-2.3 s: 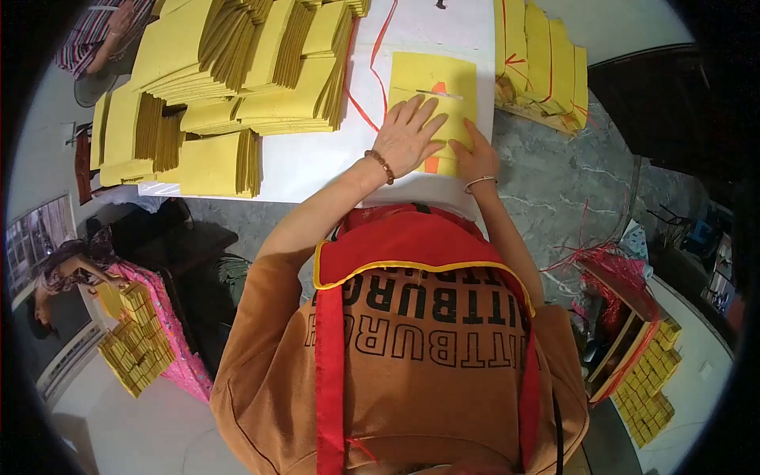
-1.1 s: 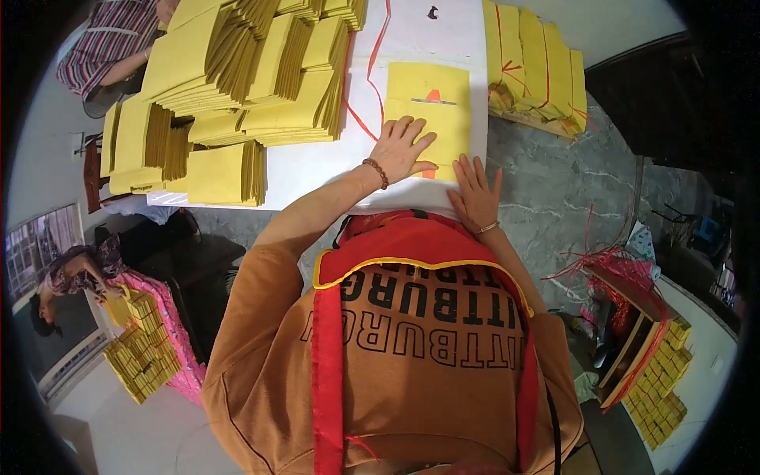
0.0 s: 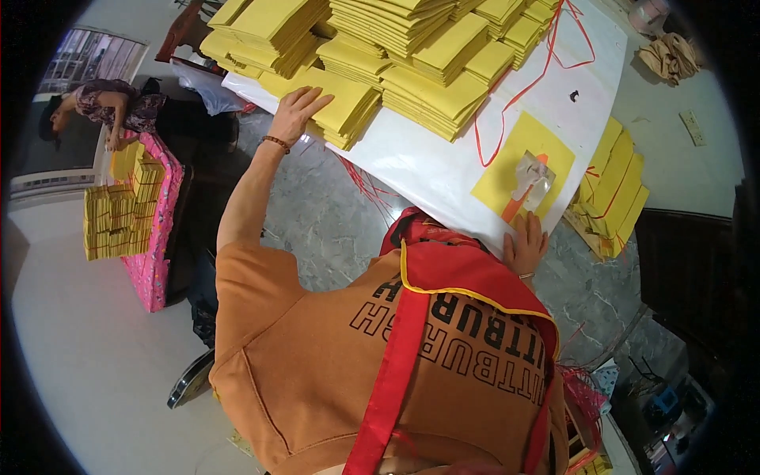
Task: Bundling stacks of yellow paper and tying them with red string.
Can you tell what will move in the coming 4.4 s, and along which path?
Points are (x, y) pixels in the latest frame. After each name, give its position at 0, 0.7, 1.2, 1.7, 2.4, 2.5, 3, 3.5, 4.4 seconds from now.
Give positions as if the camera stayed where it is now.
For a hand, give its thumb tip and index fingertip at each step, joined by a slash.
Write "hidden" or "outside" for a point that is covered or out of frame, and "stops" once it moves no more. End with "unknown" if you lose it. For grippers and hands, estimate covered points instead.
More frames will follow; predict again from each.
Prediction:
yellow paper sheet with silver foil: (525, 176) (525, 176) (526, 175) (523, 174) (530, 170) (528, 169) (528, 168) (555, 167) (536, 178)
left hand: (310, 110)/(330, 96) (388, 147)/(416, 135) (483, 195)/(504, 185) (490, 173)/(495, 168) (488, 176)/(502, 174) (488, 179)/(498, 177) (486, 203)/(508, 185) (510, 162)/(529, 124) (520, 149)/(531, 119)
right hand: (509, 235)/(521, 216) (514, 229)/(521, 212) (520, 234)/(534, 207) (534, 217)/(550, 196) (533, 212)/(551, 201) (534, 213)/(551, 201) (541, 208)/(549, 199) (582, 225)/(592, 200) (550, 191)/(557, 183)

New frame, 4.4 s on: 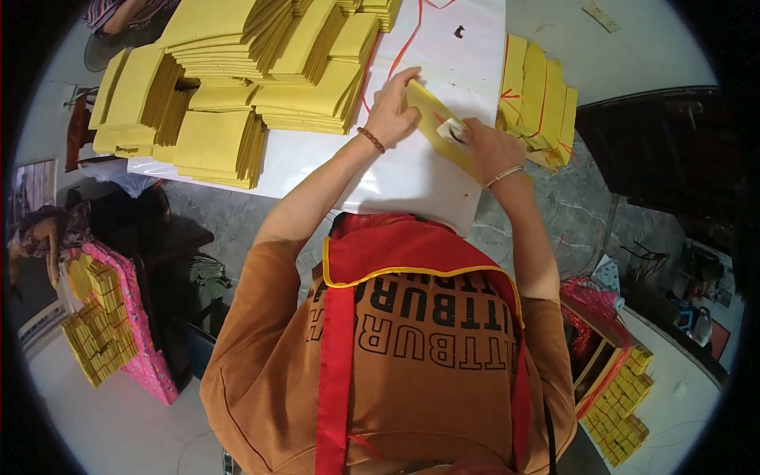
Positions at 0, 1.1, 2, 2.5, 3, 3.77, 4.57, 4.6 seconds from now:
yellow paper sheet with silver foil: (446, 131) (430, 166) (434, 146) (433, 143) (435, 145) (438, 145) (468, 134) (474, 137)
left hand: (416, 112)/(417, 77) (396, 184)/(409, 176) (410, 140)/(400, 140) (408, 133)/(395, 120) (441, 167)/(449, 133) (440, 179)/(452, 143) (451, 157)/(458, 141) (458, 157)/(466, 139)
right hand: (463, 140)/(469, 129) (451, 208)/(441, 192) (453, 164)/(472, 145) (452, 162)/(468, 145) (449, 164)/(465, 147) (437, 200)/(453, 174) (513, 157)/(499, 149) (516, 156)/(501, 148)

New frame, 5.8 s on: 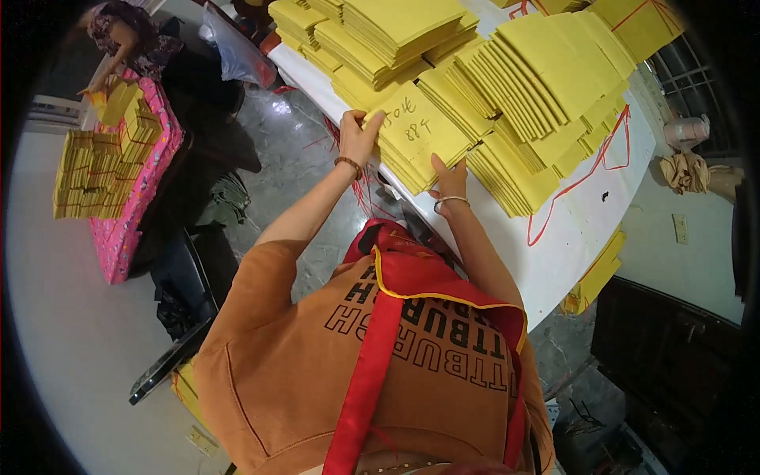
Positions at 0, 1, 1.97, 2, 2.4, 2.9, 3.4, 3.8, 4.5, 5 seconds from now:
stack of folded yellow paper: (413, 140) (413, 184) (463, 200) (463, 201) (467, 200) (471, 202) (471, 174) (473, 169) (458, 205) (469, 209)
left hand: (385, 116)/(368, 113) (387, 186)/(393, 171) (424, 208)/(447, 156) (423, 208)/(447, 157) (423, 220)/(443, 145) (427, 206)/(446, 154) (443, 217)/(449, 166) (441, 196)/(448, 164) (434, 213)/(444, 163) (446, 218)/(449, 150)
right hand: (432, 158)/(449, 149) (446, 200)/(462, 169) (451, 238)/(493, 200) (451, 237)/(491, 200) (453, 233)/(477, 204) (468, 234)/(501, 207) (466, 220)/(480, 197) (486, 256)/(512, 182) (445, 234)/(501, 193) (449, 222)/(456, 202)

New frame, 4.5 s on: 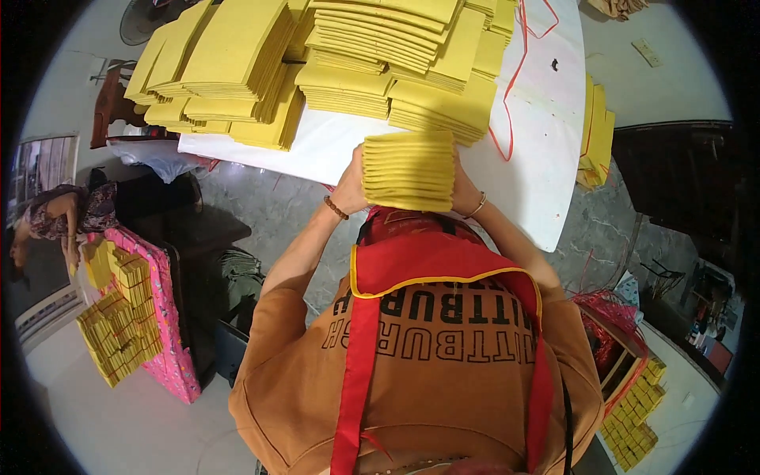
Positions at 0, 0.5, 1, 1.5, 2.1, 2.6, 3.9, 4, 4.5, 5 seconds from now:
stack of folded yellow paper: (407, 171) (419, 169) (418, 161) (385, 158) (333, 139) (333, 132) stops
red string: (513, 81) (513, 81) (513, 81) (513, 81) (513, 81) (513, 81) (513, 81) (513, 81) (509, 86) (573, 131)
left hand: (395, 190)/(374, 139) (405, 189)/(367, 128) (405, 211)/(357, 129) (394, 188)/(334, 133) (327, 142)/(317, 137) (320, 144)/(324, 141) (305, 152)/(304, 141) (303, 152)/(303, 141) (428, 189)/(436, 181) (554, 175)/(557, 166)
right hand: (417, 202)/(444, 131) (415, 187)/(410, 165) (418, 180)/(411, 157) (400, 179)/(392, 147) (359, 146)/(385, 122) (349, 144)/(381, 117) (362, 138)/(382, 122) (382, 142)/(393, 131) (499, 146)/(508, 132) (522, 211)/(514, 199)

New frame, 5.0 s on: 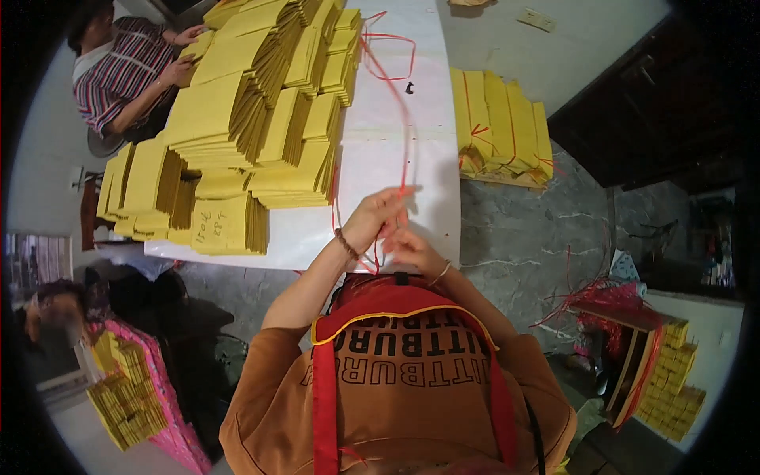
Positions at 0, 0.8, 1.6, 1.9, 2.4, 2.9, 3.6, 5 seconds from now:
stack of folded yellow paper: (227, 226) (227, 226) (227, 226) (227, 226) (229, 223) (232, 244) (418, 194) (435, 173)
red string: (405, 148) (351, 256) (304, 291) (431, 255) stops
left hand: (399, 200)/(409, 189) (267, 325)/(270, 319) (292, 297)/(296, 293) (226, 243)/(230, 254) (228, 230)/(226, 243) (250, 264)/(217, 244) (412, 231)/(376, 167) (406, 202)/(383, 131)
right hand: (391, 246)/(384, 237) (456, 150)/(448, 159) (495, 189)/(486, 202) (464, 165)/(480, 169) (342, 233)/(341, 235) (335, 239)/(318, 174) (426, 220)/(425, 185) (455, 212)/(472, 164)

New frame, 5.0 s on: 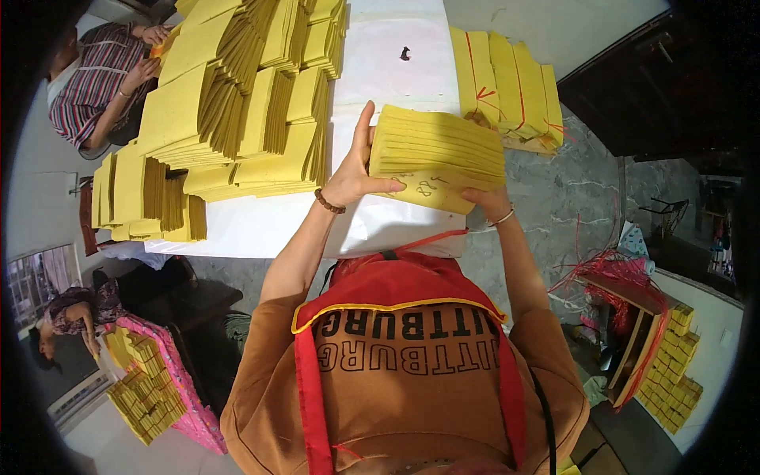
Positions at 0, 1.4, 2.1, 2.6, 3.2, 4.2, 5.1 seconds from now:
stack of folded yellow paper: (436, 157) (432, 167) (435, 146) (430, 164) (429, 151) (417, 158) (422, 157)
left hand: (404, 190)/(375, 109) (417, 189)/(441, 126) (415, 176)/(392, 103) (408, 200)/(393, 132) (405, 189)/(384, 131) (384, 144)/(387, 135) (383, 187)/(378, 157)
right hand: (459, 195)/(478, 140) (442, 195)/(450, 144) (471, 189)/(516, 134) (426, 209)/(458, 133) (431, 179)/(441, 147) (443, 173)/(450, 170) (451, 171)/(469, 147)

